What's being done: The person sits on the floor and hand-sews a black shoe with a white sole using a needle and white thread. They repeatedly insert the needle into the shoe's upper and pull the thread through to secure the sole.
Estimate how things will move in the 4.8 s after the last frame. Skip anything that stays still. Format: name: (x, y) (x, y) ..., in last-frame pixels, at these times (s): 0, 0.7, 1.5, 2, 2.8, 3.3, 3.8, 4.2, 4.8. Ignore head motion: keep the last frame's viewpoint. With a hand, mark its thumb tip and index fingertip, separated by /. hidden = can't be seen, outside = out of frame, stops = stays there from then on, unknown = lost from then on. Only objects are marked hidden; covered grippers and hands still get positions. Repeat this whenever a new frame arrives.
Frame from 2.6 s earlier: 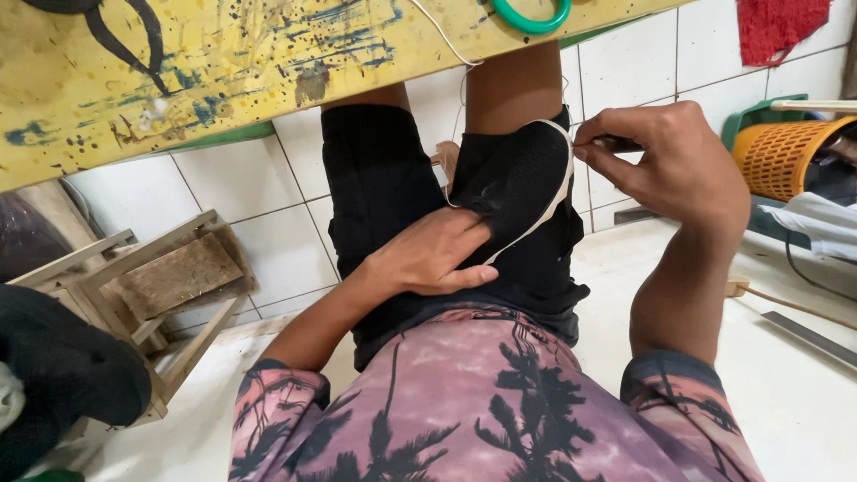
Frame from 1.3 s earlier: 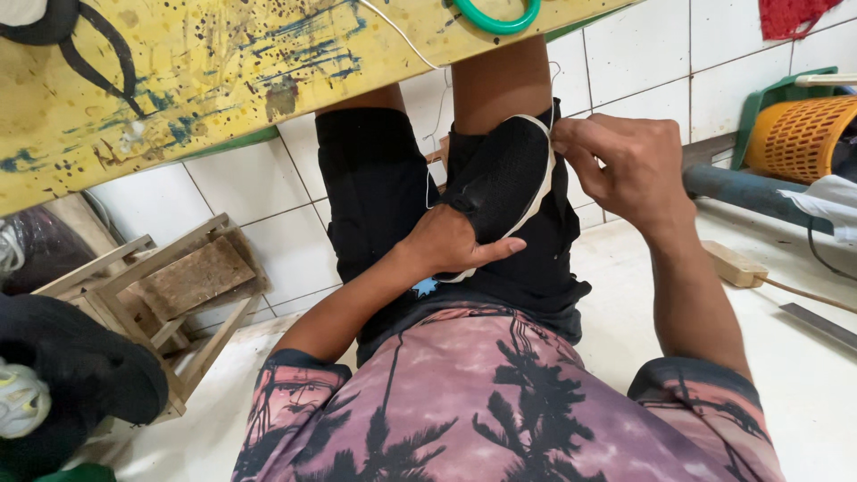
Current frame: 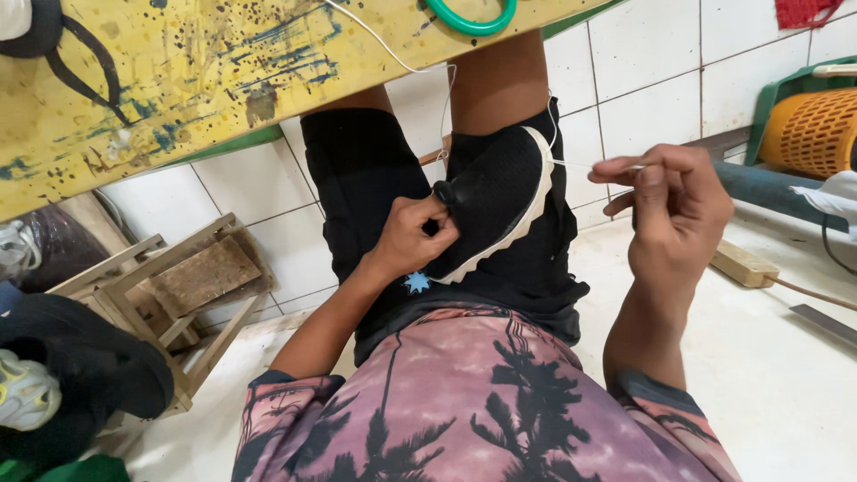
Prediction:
black shoe with white sole: (495, 198) (489, 198) (486, 198) (481, 191) (470, 188) (469, 186) (469, 189) (460, 192) (464, 196)
white thread: (443, 154) (434, 158) (429, 165) (421, 174) (359, 147) (392, 161) (402, 164) (399, 170) (407, 173)
left hand: (450, 217)/(436, 232) (441, 216)/(438, 227) (434, 215)/(425, 233) (419, 216)/(426, 232) (348, 207)/(344, 176) (370, 199)/(378, 203) (416, 206)/(421, 207) (406, 210)/(425, 208) (434, 231)/(445, 242)
right hand: (653, 162)/(641, 171) (545, 173)/(551, 101) (690, 137)/(691, 161) (499, 172)/(529, 128) (483, 178)/(506, 178) (482, 172)/(524, 185) (485, 170)/(533, 174) (480, 163)/(541, 207) (481, 154)/(543, 196)

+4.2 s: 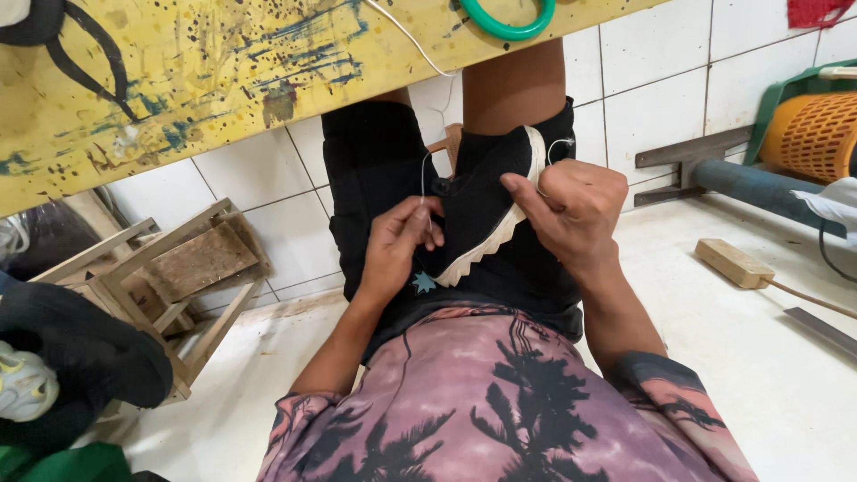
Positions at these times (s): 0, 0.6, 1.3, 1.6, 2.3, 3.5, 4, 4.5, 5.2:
black shoe with white sole: (485, 199) (484, 201) (492, 200) (496, 196) (487, 200) (483, 214) (508, 189) (515, 175) (512, 175)
dark-handled sewing awl needle: hidden hidden hidden hidden (606, 242) (579, 236) (617, 205) (630, 161) (615, 158)
white thread: (423, 174) (431, 179) (438, 176) (455, 153) (442, 164) stops
left hand: (422, 211)/(441, 210) (450, 234)/(460, 244) (465, 266)/(478, 223) (489, 266)/(507, 202) (503, 269)/(499, 244) (507, 268)/(495, 241) (518, 242)/(504, 208) (519, 233)/(490, 211) (517, 230)/(521, 182)
right hand: (506, 171)/(567, 219) (507, 161)/(568, 207) (514, 167)/(579, 208) (512, 169)/(571, 206) (590, 230)/(582, 199) (579, 240)/(552, 225) (612, 198)/(577, 183) (610, 162)/(591, 148) (587, 153)/(560, 140)

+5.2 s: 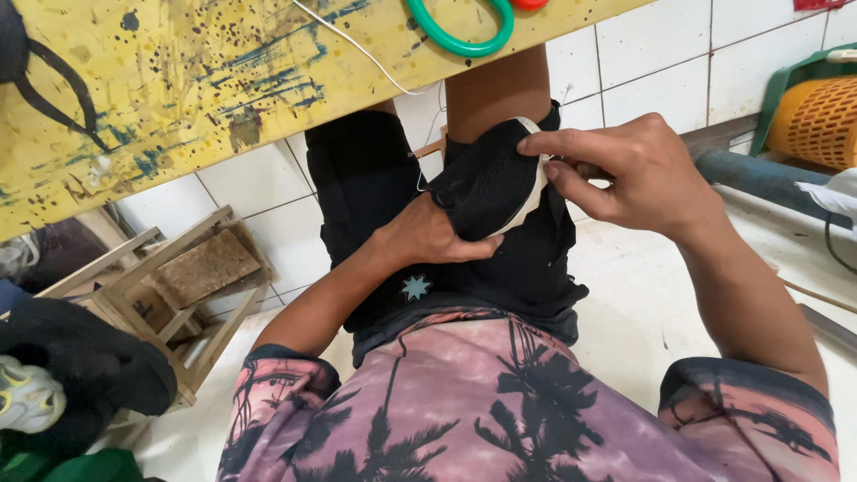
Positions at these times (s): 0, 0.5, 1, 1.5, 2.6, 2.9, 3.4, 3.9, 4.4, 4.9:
black shoe with white sole: (490, 183) (491, 183) (478, 194) (483, 199) (507, 172) (504, 171) (502, 178) (496, 170) (488, 175) (477, 179)
white thread: (419, 171) (419, 171) (358, 172) (386, 209) (437, 141) (434, 148) (434, 145) (427, 141) (413, 174) (418, 182)
left hand: (498, 238)/(499, 190) (498, 258)/(492, 193) (301, 192)/(267, 158) (384, 232)/(389, 237) (470, 211)/(463, 232) (477, 209)/(476, 217) (476, 216)/(470, 225) (468, 220)/(458, 229) (461, 216)/(452, 219) (457, 219)/(449, 219)
right hand: (557, 162)/(528, 152) (557, 169)/(553, 134) (567, 163)/(572, 163) (573, 163)/(573, 162) (579, 164)/(572, 162) (576, 165)/(568, 167) (572, 172)/(577, 188) (560, 143)/(558, 150) (666, 124)/(649, 121) (650, 188)/(637, 190)

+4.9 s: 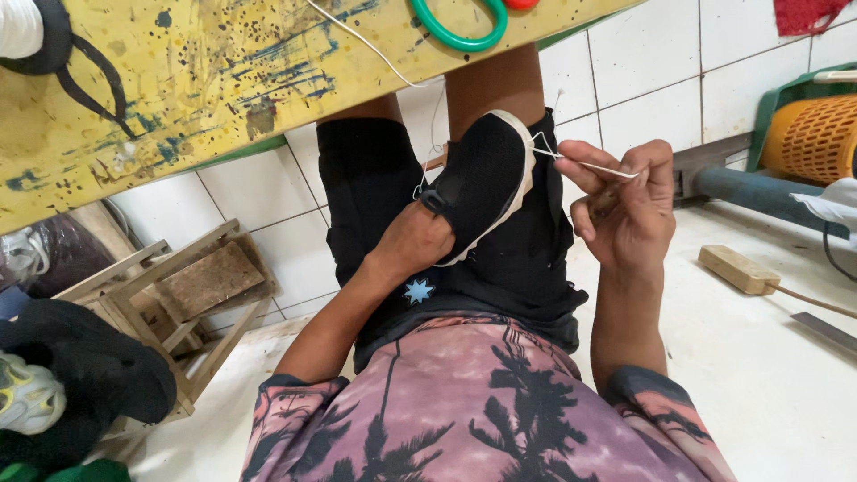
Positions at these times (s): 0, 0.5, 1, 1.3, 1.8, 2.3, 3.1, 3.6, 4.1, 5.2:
black shoe with white sole: (479, 179) (484, 172) (498, 175) (481, 172) (482, 176) (479, 181) (481, 182) (478, 188) (452, 208) (381, 232)
white thread: (423, 178) (423, 190) (423, 188) (418, 182) (420, 190) (390, 210) (371, 245) (412, 210) (386, 216) (268, 243)
left hand: (460, 218)/(453, 218) (449, 212)/(450, 219) (445, 207)/(459, 205) (432, 208)/(440, 223) (443, 224)/(456, 230) (328, 235)/(327, 252) (328, 254)/(316, 268) (445, 283)/(439, 244) (464, 268)/(460, 246) (414, 244)/(400, 213)
right hand: (645, 174)/(633, 178) (638, 158)/(627, 164) (582, 212)/(589, 139) (549, 174)/(544, 152) (595, 132)/(612, 93) (508, 137)/(542, 147) (512, 129)/(549, 165) (502, 152)/(544, 181) (448, 225)/(495, 249) (363, 333)/(416, 348)

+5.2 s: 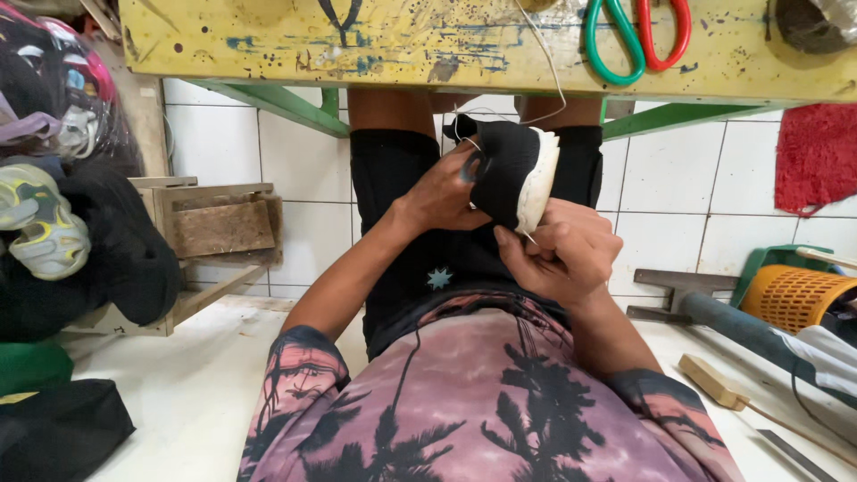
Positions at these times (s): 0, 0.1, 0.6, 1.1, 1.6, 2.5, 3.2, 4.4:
black shoe with white sole: (510, 174) (511, 181) (515, 185) (525, 197) (541, 203) (569, 193) (563, 191) (550, 206)
white thread: (459, 131) (465, 133) (454, 139) (448, 158) (523, 171) (464, 151) (455, 144) (461, 142)
left hand: (508, 209)/(507, 180) (512, 207)/(510, 178) (515, 207)/(504, 183) (519, 227)/(493, 202) (529, 264)/(519, 240) (529, 264)/(536, 229) (533, 271)/(520, 231) (535, 269)/(536, 229)
right hand: (496, 225)/(528, 254) (497, 235)/(532, 265) (516, 255)/(557, 281) (532, 256)/(573, 283) (556, 197)/(588, 220) (588, 174)/(614, 194) (605, 183)/(612, 203) (631, 171)/(618, 161)

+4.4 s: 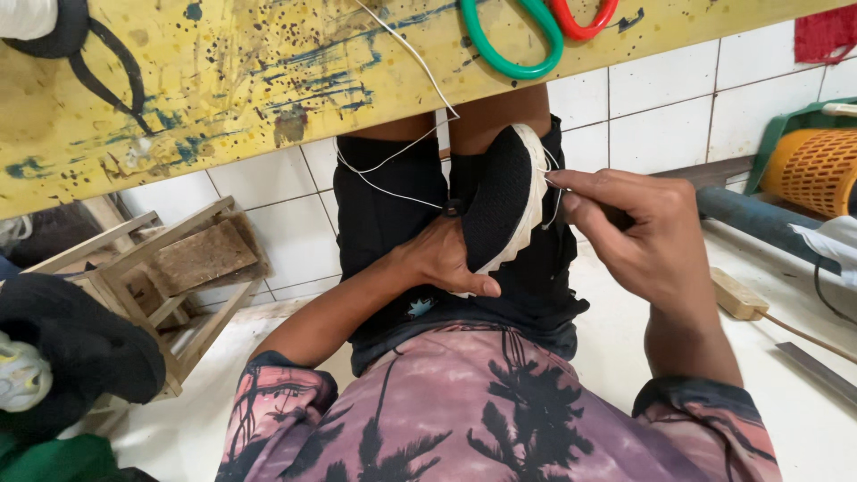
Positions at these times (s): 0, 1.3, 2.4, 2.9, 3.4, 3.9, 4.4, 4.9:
black shoe with white sole: (503, 201) (511, 201) (507, 199) (507, 200) (500, 218) (501, 223) (516, 202) (523, 192)
dark-handled sewing awl needle: (605, 209) (587, 190) (569, 176) (580, 181) (591, 185) (598, 186) (594, 182) (597, 178)
white thread: (366, 175) (366, 175) (366, 175) (366, 175) (379, 188) (391, 237) (374, 186) (374, 182)
left hand: (497, 287)/(496, 225) (508, 285)/(505, 211) (516, 271)/(510, 196) (518, 271)/(504, 193) (432, 241)/(432, 226) (422, 303)/(415, 301) (507, 316)/(503, 247) (543, 284)/(515, 225)
right hand: (571, 195)/(553, 182) (575, 184)/(555, 177) (569, 169)/(526, 152) (561, 174)/(537, 157) (579, 188)/(581, 183) (576, 194)/(576, 184) (574, 185)/(569, 181) (581, 180)/(577, 178)

